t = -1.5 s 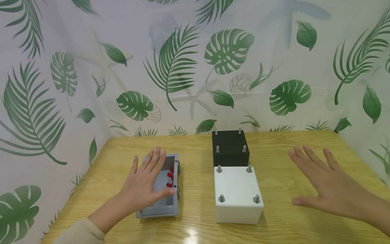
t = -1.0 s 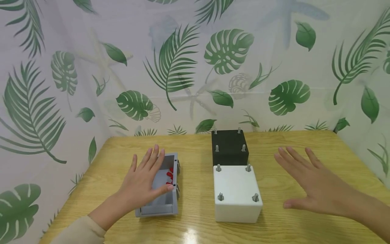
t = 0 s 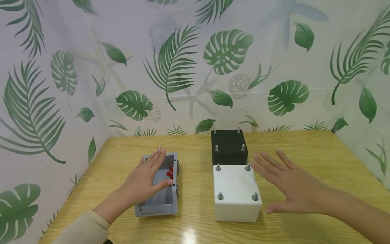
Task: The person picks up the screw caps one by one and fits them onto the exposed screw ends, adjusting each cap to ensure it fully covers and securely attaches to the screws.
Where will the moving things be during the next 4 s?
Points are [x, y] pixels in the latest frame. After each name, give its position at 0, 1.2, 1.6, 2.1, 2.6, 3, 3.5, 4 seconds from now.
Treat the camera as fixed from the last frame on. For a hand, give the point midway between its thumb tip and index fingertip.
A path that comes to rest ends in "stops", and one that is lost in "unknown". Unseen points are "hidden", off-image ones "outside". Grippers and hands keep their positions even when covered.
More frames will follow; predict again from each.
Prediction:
left hand: [177, 162] [178, 161] [180, 163] [177, 166] [177, 172] [178, 177] stops
right hand: [258, 181] [244, 189] [243, 190] [241, 192] stops

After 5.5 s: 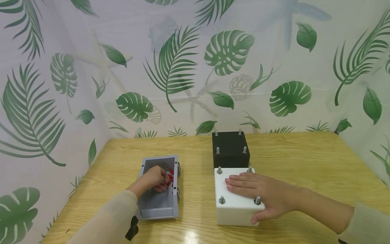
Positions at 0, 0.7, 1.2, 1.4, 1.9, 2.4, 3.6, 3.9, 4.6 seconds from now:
red screw cap: [167, 183] [168, 184] [168, 180] [167, 178] [169, 174] [174, 170] [192, 157] [201, 155] [216, 153]
left hand: [177, 177] [176, 179] [176, 174] [175, 172] [178, 168] [183, 166] [200, 153] [207, 152] [222, 149]

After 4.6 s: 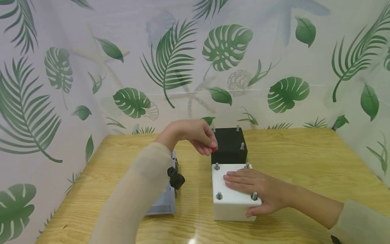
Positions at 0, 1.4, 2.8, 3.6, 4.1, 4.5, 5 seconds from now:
red screw cap: [213, 149] [243, 158] [248, 164] stops
left hand: [220, 146] [245, 153] [250, 158] [250, 159] [246, 155] [239, 154] [230, 155]

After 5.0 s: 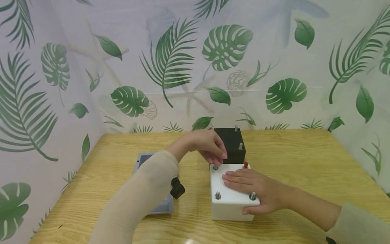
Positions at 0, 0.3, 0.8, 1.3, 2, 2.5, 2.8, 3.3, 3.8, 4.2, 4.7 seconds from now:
left hand: [228, 155] [222, 153] [212, 153] [203, 153] [190, 156] [181, 156] [176, 158] [176, 163] [176, 167] [176, 172] [176, 173]

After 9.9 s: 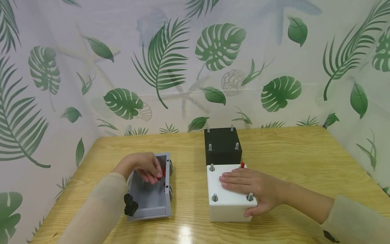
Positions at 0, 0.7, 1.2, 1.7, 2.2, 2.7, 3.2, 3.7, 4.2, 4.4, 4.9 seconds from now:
red screw cap: [159, 178] [162, 175] [163, 170] [169, 168] [181, 171] [193, 172] [207, 177] [218, 181] [231, 183] [238, 185] [248, 188]
left hand: [170, 172] [172, 168] [173, 164] [178, 164] [190, 166] [200, 167] [215, 171] [223, 174] [236, 176] [240, 178] [250, 181]

